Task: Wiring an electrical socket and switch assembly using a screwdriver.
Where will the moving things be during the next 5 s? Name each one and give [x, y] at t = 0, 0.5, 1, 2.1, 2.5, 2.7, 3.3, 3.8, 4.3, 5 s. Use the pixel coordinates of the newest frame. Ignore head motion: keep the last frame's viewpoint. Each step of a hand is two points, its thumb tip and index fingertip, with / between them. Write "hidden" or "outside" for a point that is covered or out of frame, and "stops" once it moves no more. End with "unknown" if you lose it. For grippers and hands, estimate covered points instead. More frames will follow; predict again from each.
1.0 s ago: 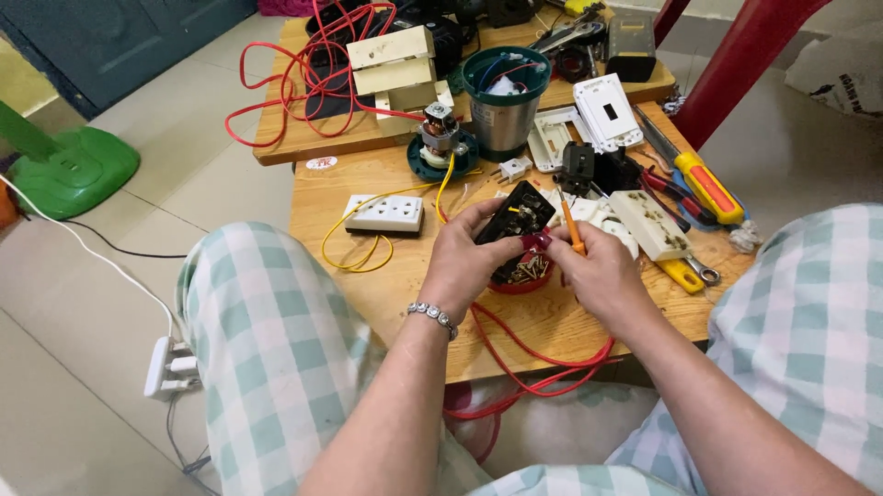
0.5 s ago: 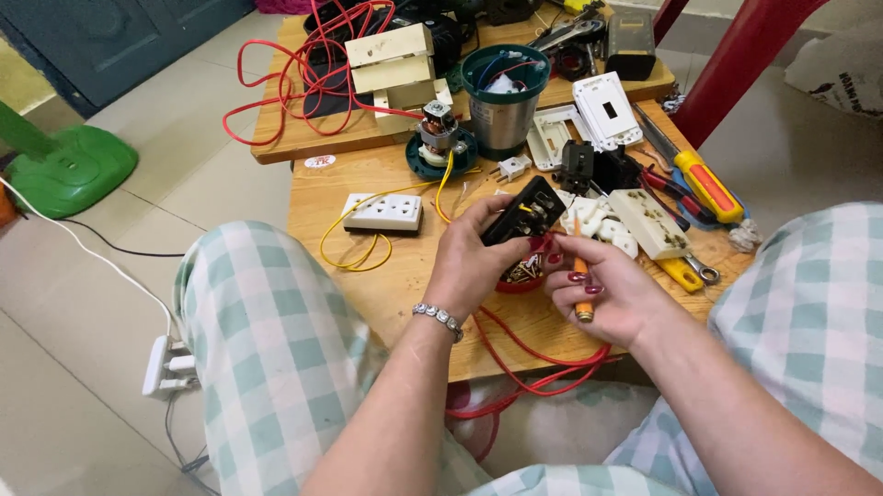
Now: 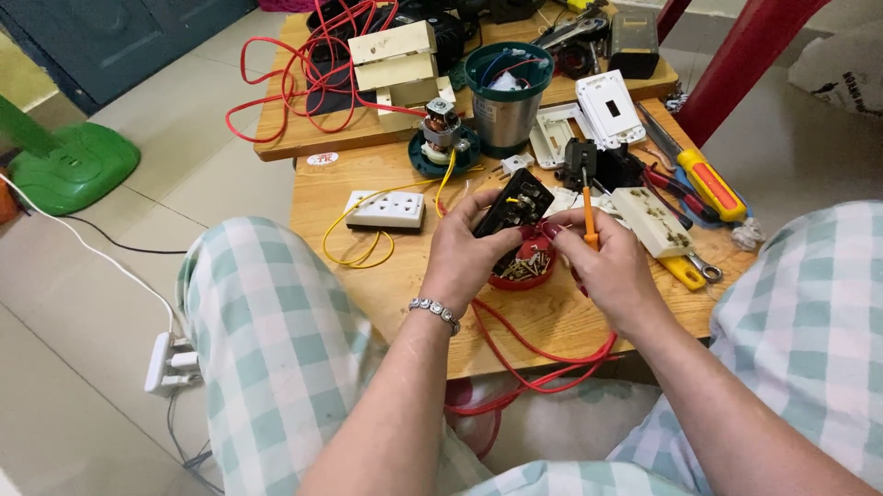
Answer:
black socket and switch assembly: [515, 211] [518, 210] [509, 206] [486, 200] stops
thin orange screwdriver: [590, 227] [581, 229] [587, 260] [557, 247] stops
left hand: [521, 238]/[507, 195] [523, 244]/[513, 200] [512, 236]/[497, 194] [487, 234]/[480, 186] stops
right hand: [554, 238]/[550, 229] [558, 236]/[554, 244] [553, 232]/[543, 245] [574, 266]/[556, 240] [573, 266]/[556, 241] [571, 264]/[556, 240] [570, 254]/[562, 261] [556, 266]/[568, 248] [559, 266]/[571, 254] [560, 259]/[555, 256]

